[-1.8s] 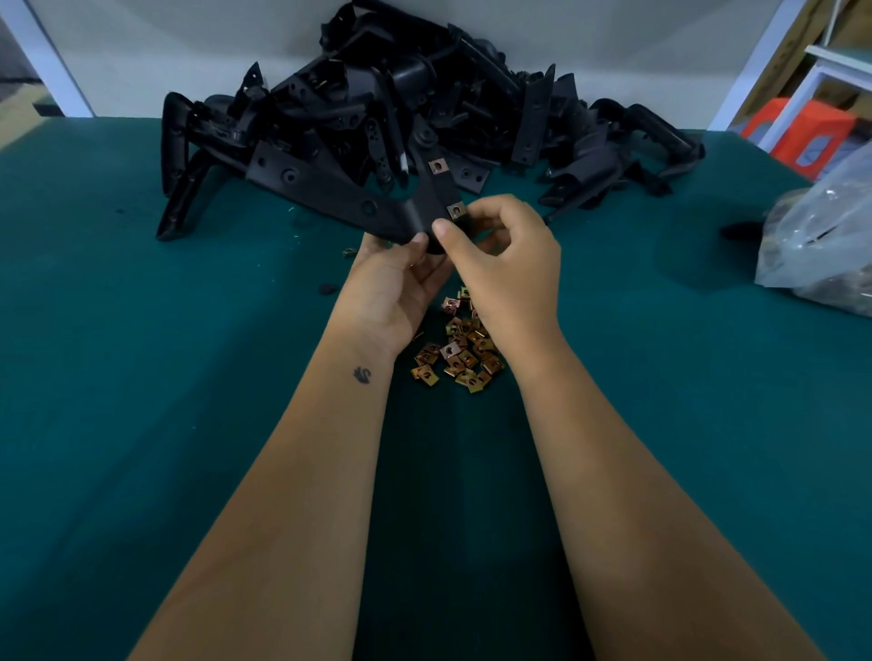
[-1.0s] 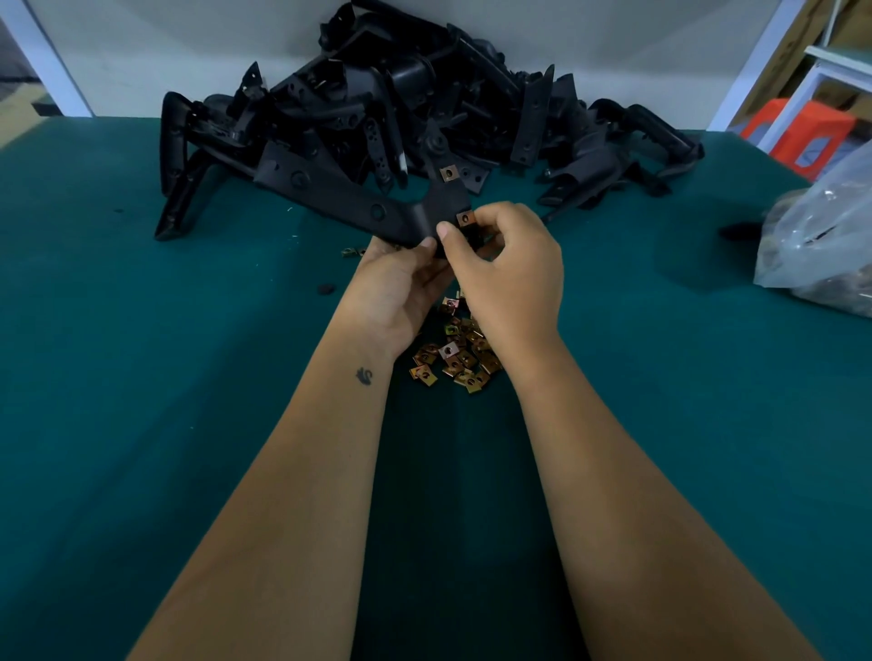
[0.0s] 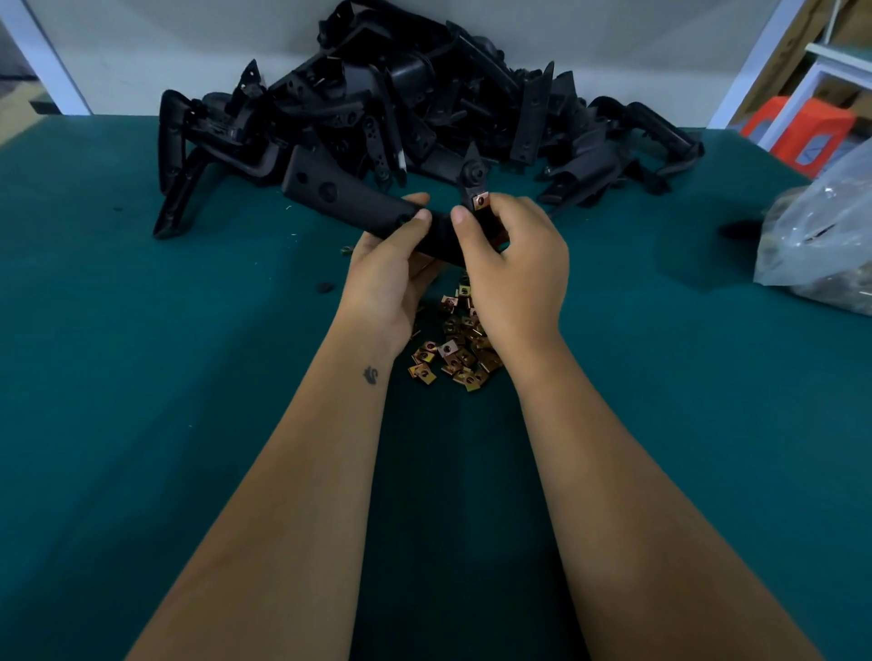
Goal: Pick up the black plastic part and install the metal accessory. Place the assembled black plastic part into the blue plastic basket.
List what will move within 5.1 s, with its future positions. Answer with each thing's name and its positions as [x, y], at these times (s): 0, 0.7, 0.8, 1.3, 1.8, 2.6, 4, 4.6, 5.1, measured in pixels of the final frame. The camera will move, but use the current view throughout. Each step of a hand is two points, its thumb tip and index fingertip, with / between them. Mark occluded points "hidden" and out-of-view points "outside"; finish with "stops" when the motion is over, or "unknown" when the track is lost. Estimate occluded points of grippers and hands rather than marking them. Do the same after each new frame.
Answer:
black plastic bracket: [406, 221] [450, 229] [456, 232] [739, 303] outside outside hidden hidden hidden
left hand: [427, 220]/[432, 202] [422, 220]/[423, 204] [421, 225]/[414, 206] [699, 302]/[686, 273] outside outside outside [564, 332]/[590, 312] [566, 318]/[607, 308]
right hand: [463, 206]/[468, 220] [505, 221]/[513, 243] [515, 223]/[526, 238] [744, 284]/[773, 287] outside outside outside [548, 217]/[566, 181] [602, 234]/[610, 221]

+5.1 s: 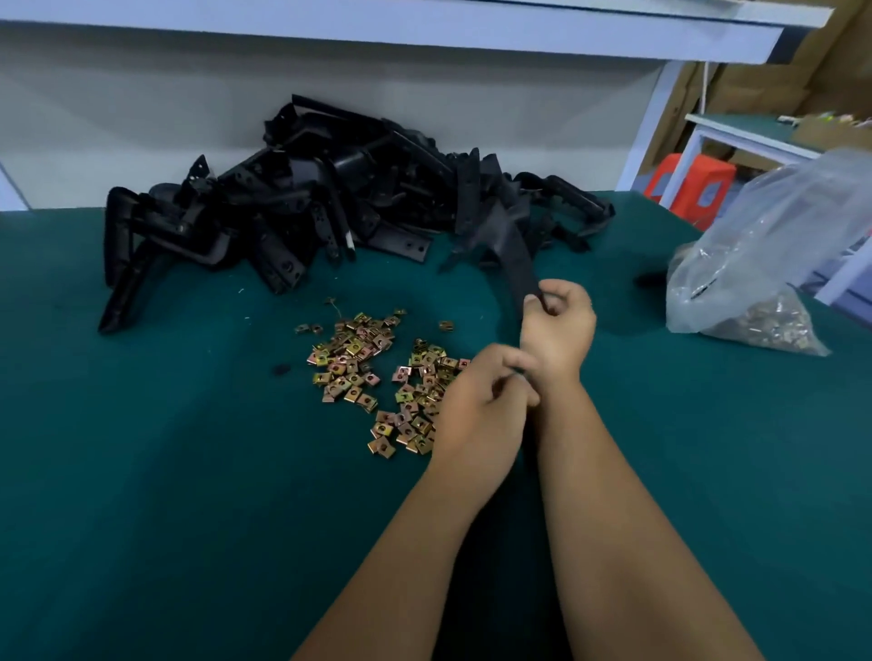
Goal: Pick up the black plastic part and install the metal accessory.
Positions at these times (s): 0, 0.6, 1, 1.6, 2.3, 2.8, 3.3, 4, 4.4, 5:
black plastic bracket: [508, 248] [407, 312] [289, 322] [299, 330] [296, 327] [272, 333] [272, 333] [308, 321] [246, 330] [257, 327]
brass clip nut: hidden hidden hidden hidden hidden hidden hidden [401, 315] [427, 325] hidden
left hand: [509, 382]/[542, 372] [330, 286]/[384, 310] [321, 321]/[327, 308] [329, 311]/[323, 281] [347, 312]/[346, 311] [328, 310]/[332, 317] [325, 310]/[325, 316] [358, 317]/[340, 306] [305, 309]/[285, 311] [313, 311]/[286, 299]
right hand: [535, 298]/[540, 286] [486, 298]/[496, 279] [469, 314]/[458, 332] [427, 350]/[414, 346] [417, 356]/[412, 340] [434, 335]/[423, 323] [367, 368]/[374, 362] [410, 317]/[398, 303] [436, 333]/[424, 313] [353, 392]/[356, 389]

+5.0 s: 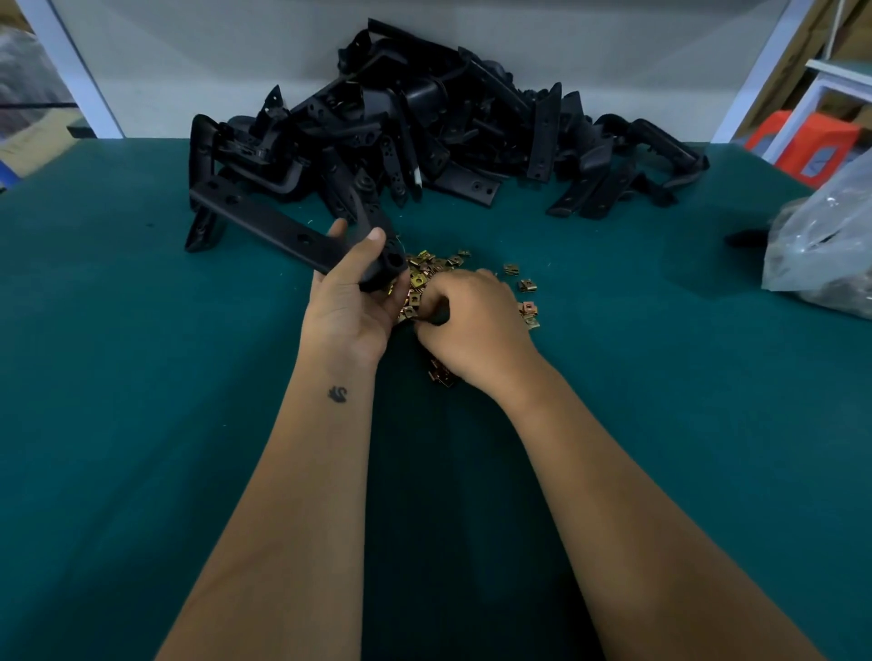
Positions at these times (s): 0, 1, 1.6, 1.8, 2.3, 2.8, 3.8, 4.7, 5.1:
black plastic bracket: [327, 251] [397, 248] [404, 247] [404, 246] [409, 244] [406, 247] [349, 234] [365, 236] [383, 237]
brass clip nut: hidden [477, 238] [480, 234] [484, 233] [486, 229] [478, 232] [407, 205] [422, 206] [437, 202]
brass clip nut: hidden hidden hidden hidden hidden hidden hidden [456, 261] [462, 240]
left hand: [384, 235]/[358, 222] [441, 251]/[431, 228] [448, 260]/[438, 225] [448, 260]/[435, 223] [459, 259]/[445, 224] [460, 249]/[450, 243] [390, 252]/[374, 246] [402, 266]/[392, 235] [420, 262]/[412, 232]
right hand: [416, 321]/[419, 317] [477, 251]/[473, 225] [485, 242]/[485, 227] [491, 242]/[490, 228] [486, 236]/[492, 227] [479, 237]/[487, 232] [472, 283]/[465, 285] [455, 269]/[455, 242] [465, 253]/[462, 236]

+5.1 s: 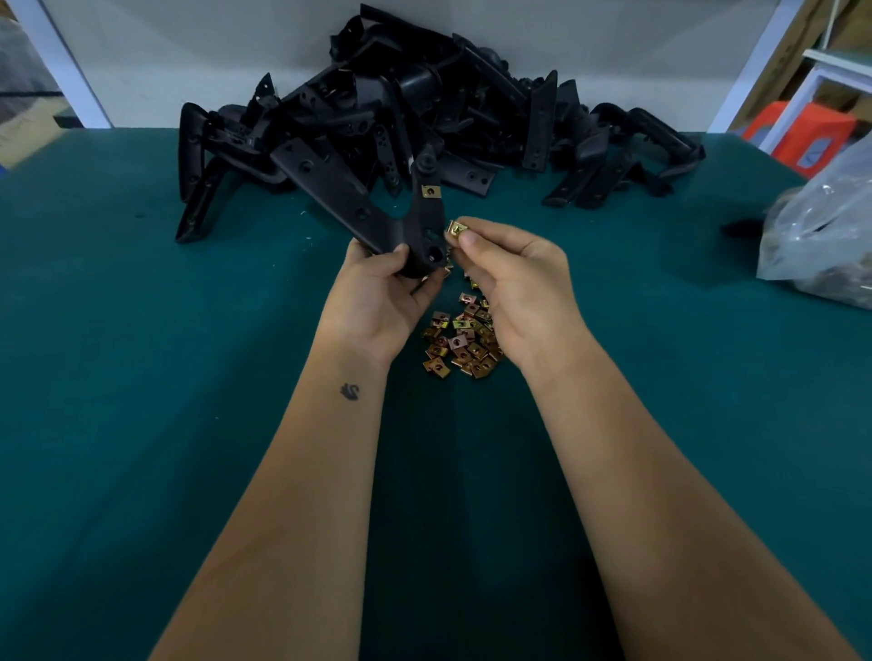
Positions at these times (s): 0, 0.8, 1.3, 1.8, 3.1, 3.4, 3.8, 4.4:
black plastic bracket: [376, 226] [378, 226] [376, 226] [382, 228] [390, 244] [391, 241] [405, 241] [430, 235]
brass clip nut: [431, 191] [430, 189] [427, 188] [434, 193] [434, 187] [443, 191] [474, 210] [478, 171]
brass clip nut: [456, 229] [459, 235] [451, 237] [451, 241] [462, 228] [466, 235] [483, 223] [508, 205]
left hand: [414, 252]/[406, 221] [414, 252]/[408, 219] [415, 251]/[405, 210] [422, 256]/[408, 219] [437, 256]/[436, 237] [439, 262]/[437, 236] [453, 274]/[456, 241] [393, 220]/[393, 226]
right hand: [459, 242]/[457, 225] [460, 244]/[463, 228] [453, 247]/[455, 233] [455, 248]/[454, 234] [444, 241]/[463, 230] [441, 240]/[461, 212] [457, 227]/[466, 222] [477, 221]/[487, 221]

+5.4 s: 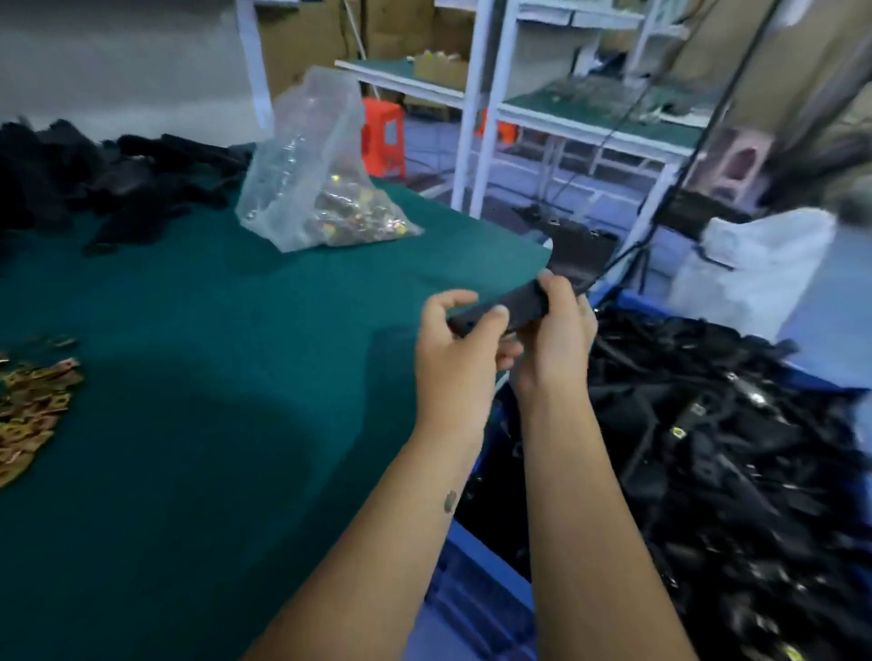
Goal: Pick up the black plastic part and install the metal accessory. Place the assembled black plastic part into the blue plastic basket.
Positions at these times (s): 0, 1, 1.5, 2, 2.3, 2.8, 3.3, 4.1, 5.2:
black plastic bracket: [515, 305] [660, 383] hidden hidden hidden hidden hidden hidden hidden
left hand: [492, 311]/[476, 299] [576, 395]/[598, 391] [318, 270]/[349, 266] outside outside outside outside outside outside
right hand: [532, 280]/[533, 284] [697, 392]/[722, 382] [374, 267]/[370, 245] [11, 364]/[11, 357] outside outside outside [36, 265]/[32, 265] outside

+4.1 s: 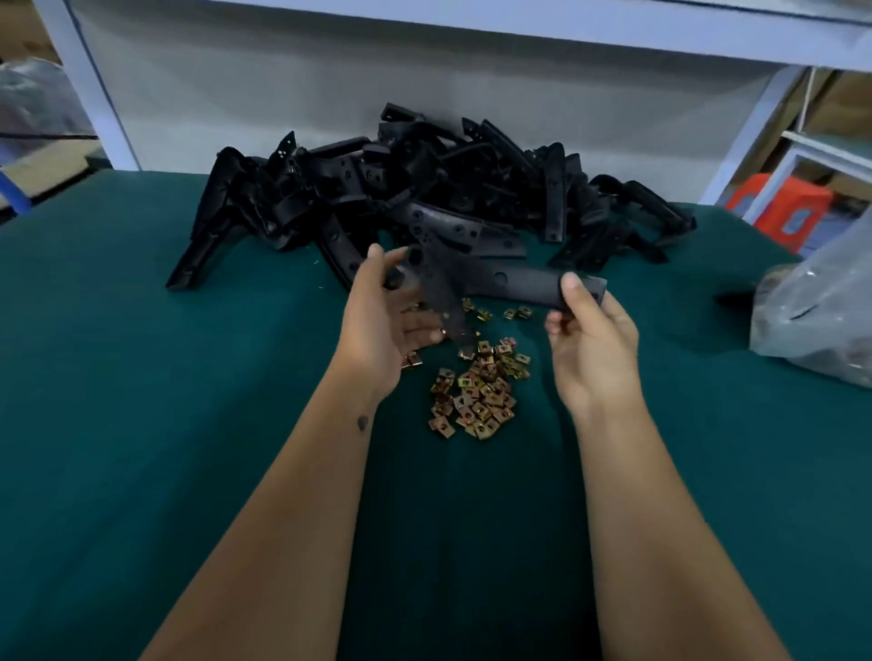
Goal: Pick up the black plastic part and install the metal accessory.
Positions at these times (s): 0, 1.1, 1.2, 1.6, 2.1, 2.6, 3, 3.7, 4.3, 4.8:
black plastic bracket: [477, 279] [389, 272] [390, 273] [387, 278] [401, 275] [426, 265] [418, 263] [421, 275] [427, 280] [419, 281]
brass clip nut: hidden hidden hidden hidden [478, 295] [476, 293] [475, 298] [491, 281] [487, 285] [482, 282]
left hand: [378, 249]/[420, 258] [406, 274]/[404, 246] [407, 276]/[405, 248] [408, 278]/[402, 253] [437, 293]/[358, 236] [453, 295]/[483, 292] [469, 287]/[475, 284] [429, 283]/[442, 282] [454, 282]/[469, 269] [452, 277]/[464, 271]
right hand: [560, 279]/[569, 282] [468, 327]/[470, 317] [463, 324]/[475, 316] [472, 296]/[482, 317] [474, 304]/[475, 289] [479, 302]/[481, 294] [479, 300]/[475, 295] [493, 294]/[495, 278] [486, 293]/[489, 280] [486, 293]/[489, 285]

